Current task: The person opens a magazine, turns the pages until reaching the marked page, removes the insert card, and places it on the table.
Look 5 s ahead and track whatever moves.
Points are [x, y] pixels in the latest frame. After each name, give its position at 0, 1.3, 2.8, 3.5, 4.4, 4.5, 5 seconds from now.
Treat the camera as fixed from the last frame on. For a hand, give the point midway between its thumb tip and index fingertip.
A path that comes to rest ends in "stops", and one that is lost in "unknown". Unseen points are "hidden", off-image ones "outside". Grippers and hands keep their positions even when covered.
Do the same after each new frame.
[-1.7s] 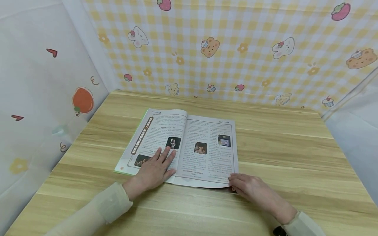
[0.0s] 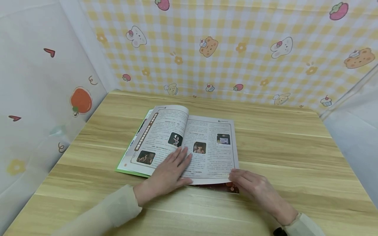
left hand: [189, 169] [214, 173] [214, 164] [223, 163] [220, 169] stops
right hand: [230, 183] [231, 183] [238, 171] [226, 186] stops

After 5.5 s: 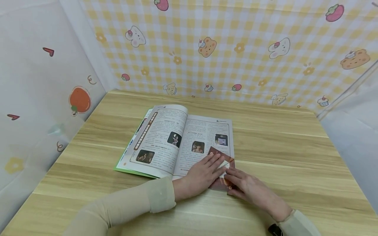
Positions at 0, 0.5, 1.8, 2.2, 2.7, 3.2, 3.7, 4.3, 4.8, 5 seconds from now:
left hand: [219, 172] [220, 175] [200, 165] [193, 159] [185, 157] [175, 156] [172, 157] stops

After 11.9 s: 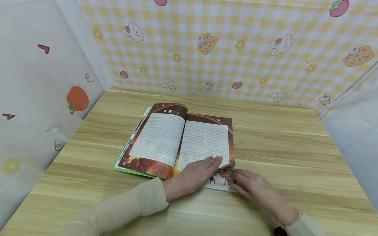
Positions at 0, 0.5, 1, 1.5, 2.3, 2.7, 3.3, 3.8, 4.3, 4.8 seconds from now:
left hand: [215, 166] [216, 164] [216, 164] [214, 168] [212, 167] [215, 171] [215, 173] [216, 175] [207, 163] [196, 161]

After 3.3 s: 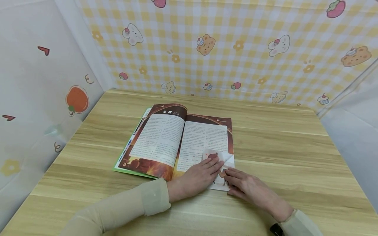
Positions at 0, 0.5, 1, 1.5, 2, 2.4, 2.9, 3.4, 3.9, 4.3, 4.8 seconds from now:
left hand: [215, 173] [216, 175] [207, 163] [196, 161] [188, 160] [182, 160] [171, 160] [169, 162] [168, 162] unknown

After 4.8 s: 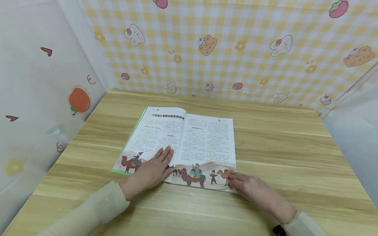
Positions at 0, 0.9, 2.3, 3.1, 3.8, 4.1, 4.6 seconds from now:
left hand: [170, 162] [178, 163] [221, 180] [221, 172] [219, 164] [219, 161] [217, 160]
right hand: [229, 186] [232, 186] [232, 180] [235, 176] [225, 185] stops

